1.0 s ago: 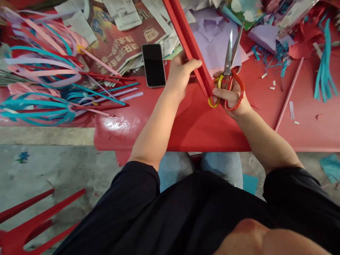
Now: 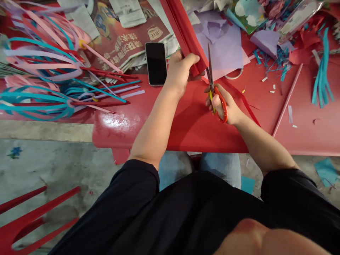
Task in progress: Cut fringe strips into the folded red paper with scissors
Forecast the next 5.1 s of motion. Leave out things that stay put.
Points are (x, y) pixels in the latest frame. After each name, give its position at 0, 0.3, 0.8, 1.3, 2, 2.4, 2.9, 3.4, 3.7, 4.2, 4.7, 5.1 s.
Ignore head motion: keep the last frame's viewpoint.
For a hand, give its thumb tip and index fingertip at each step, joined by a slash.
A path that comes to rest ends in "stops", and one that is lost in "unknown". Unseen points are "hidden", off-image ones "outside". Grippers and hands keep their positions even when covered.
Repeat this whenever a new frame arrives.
folded red paper: (183, 32) (189, 37) (193, 39) (194, 40) (194, 40) (193, 41) (194, 40) (208, 45) (211, 46) (211, 48) (210, 48) (205, 47)
scissors with red and yellow handles: (212, 86) (212, 88) (213, 88) (213, 88) (212, 88) (212, 88) (211, 88) (217, 85) stops
left hand: (200, 55)/(197, 56) (203, 60)/(199, 63) (204, 57)/(200, 63) (205, 63)/(200, 66) (204, 64)/(202, 68) (205, 63)/(202, 66) (208, 57)/(202, 68) (213, 75)/(209, 77) (215, 76)/(211, 78) (215, 76)/(211, 79) (215, 76)/(211, 78) (211, 72)/(210, 66)
right hand: (212, 96)/(207, 95) (212, 99)/(207, 98) (214, 96)/(206, 98) (210, 96)/(211, 102) (209, 94)/(209, 102) (205, 95)/(210, 103) (210, 95)/(207, 101) (217, 90)/(209, 96) (218, 88)/(209, 95) (216, 87)/(214, 100) (216, 86)/(214, 99) (214, 89)/(216, 101)

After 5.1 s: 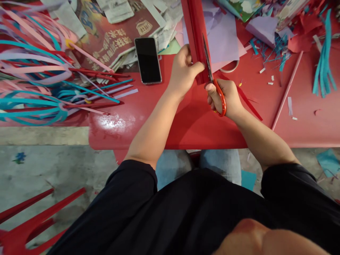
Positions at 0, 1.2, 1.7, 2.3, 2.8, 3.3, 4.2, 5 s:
folded red paper: (195, 37) (195, 43) (199, 46) (196, 47) (195, 42) (199, 43) (212, 47) (206, 48)
scissors with red and yellow handles: (211, 77) (210, 81) (212, 79) (211, 79) (211, 80) (211, 83) (221, 73) (217, 75)
left hand: (204, 65)/(202, 58) (205, 57)/(199, 61) (206, 57)/(203, 67) (204, 58)/(198, 68) (204, 56)/(197, 66) (206, 60)/(201, 70) (215, 72)/(210, 79) (211, 71)/(206, 54)
right hand: (206, 83)/(211, 96) (210, 93)/(207, 96) (210, 87)/(212, 98) (207, 91)/(213, 98) (207, 89)/(212, 97) (208, 96)/(207, 97) (218, 81)/(213, 92) (209, 89)/(216, 92)

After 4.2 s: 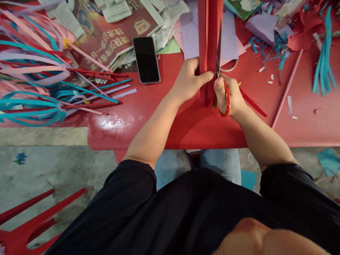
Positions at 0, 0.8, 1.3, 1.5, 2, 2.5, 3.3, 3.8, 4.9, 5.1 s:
folded red paper: (210, 46) (204, 47) (193, 46) (196, 46) (203, 51) (202, 52) (193, 44) (197, 38) (194, 47) (196, 46)
scissors with red and yellow handles: (219, 72) (215, 74) (207, 81) (209, 81) (215, 79) (214, 79) (208, 82) (212, 82) (210, 83) (210, 83)
left hand: (213, 72)/(208, 78) (209, 70)/(203, 53) (197, 53)/(196, 49) (200, 54)/(198, 52) (209, 55)/(205, 56) (209, 56)/(206, 54) (203, 43)/(196, 63) (205, 44)/(194, 64) (201, 56)/(191, 75) (199, 53)/(196, 64)
right hand: (216, 81)/(211, 92) (207, 89)/(214, 92) (200, 100)/(208, 96) (202, 100)/(208, 95) (208, 100)/(205, 90) (209, 94)/(205, 92) (204, 99)/(208, 98) (208, 98)/(210, 95) (206, 100)/(205, 96) (204, 98)/(206, 98)

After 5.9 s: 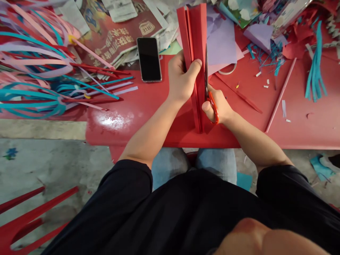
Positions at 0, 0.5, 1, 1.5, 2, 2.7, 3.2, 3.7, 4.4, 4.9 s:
folded red paper: (196, 62) (198, 67) (196, 66) (193, 73) (198, 78) (199, 81) (199, 81) (205, 89) (206, 64) (228, 100)
scissors with red and yellow handles: (207, 88) (209, 86) (208, 85) (205, 90) (209, 86) (210, 84) (210, 85) (216, 80) (225, 74) (249, 92)
left hand: (202, 52)/(193, 70) (203, 52)/(195, 73) (201, 54)/(194, 74) (194, 48)/(188, 63) (203, 53)/(194, 69) (201, 60)/(195, 73) (203, 61)/(194, 72) (212, 70)/(203, 80) (170, 27)/(195, 62) (203, 49)/(210, 83)
right hand: (202, 106)/(198, 96) (204, 97)/(203, 99) (201, 95)/(205, 99) (200, 107)/(197, 100) (204, 104)/(196, 94) (204, 93)/(205, 100) (203, 97)/(206, 100) (214, 94)/(206, 96) (206, 86)/(216, 87) (217, 68)/(214, 73)

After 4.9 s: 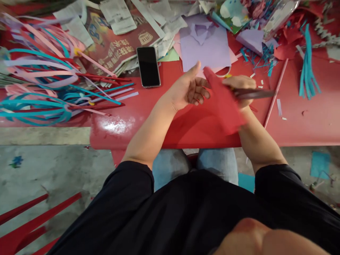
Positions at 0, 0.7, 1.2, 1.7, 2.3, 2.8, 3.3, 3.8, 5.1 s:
folded red paper: (223, 101) (197, 69) (198, 71) (199, 78) (202, 72) (157, 35) (166, 44) (171, 44) (173, 45)
scissors with red and yellow handles: (242, 92) (224, 72) (230, 69) (235, 65) (238, 67) (208, 84) (200, 94) (201, 91) (201, 90)
left hand: (197, 55)/(206, 86) (207, 68)/(203, 74) (205, 65)/(204, 72) (197, 73)/(197, 77) (206, 86)/(207, 82) (168, 45)/(170, 43) (168, 45)/(166, 46) (185, 57)/(177, 44) (185, 54)/(176, 47)
right hand: (211, 72)/(208, 76) (204, 83)/(208, 78) (210, 78)/(214, 75) (209, 77)/(213, 73) (213, 74)/(222, 71) (209, 82)/(198, 95) (198, 102)/(196, 107) (198, 97)/(198, 105) (196, 95)/(200, 104)

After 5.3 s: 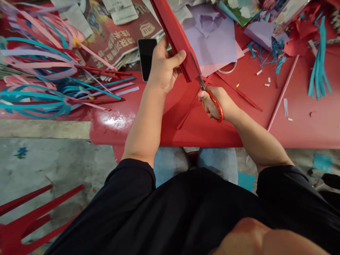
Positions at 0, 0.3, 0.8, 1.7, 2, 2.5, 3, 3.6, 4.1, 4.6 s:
folded red paper: (175, 37) (179, 39) (192, 44) (191, 44) (191, 44) (197, 48) (199, 50) (196, 50) (190, 51) (193, 54)
scissors with red and yellow handles: (203, 86) (204, 90) (207, 88) (208, 85) (208, 85) (210, 84) (211, 81) (209, 82) (206, 87) (209, 85)
left hand: (188, 48)/(180, 37) (191, 56)/(184, 41) (201, 72)/(198, 48) (205, 70)/(197, 53) (202, 71)/(196, 51) (204, 79)/(203, 55) (209, 82)/(206, 64) (207, 79)/(204, 63) (196, 59)/(196, 52) (202, 72)/(201, 61)
right hand: (197, 92)/(204, 102) (201, 95)/(201, 104) (203, 92)/(203, 102) (204, 88)/(203, 100) (203, 89)/(204, 100) (207, 88)/(204, 101) (207, 85)/(204, 98) (204, 88)/(201, 98) (202, 97)/(209, 105) (207, 91)/(207, 107)

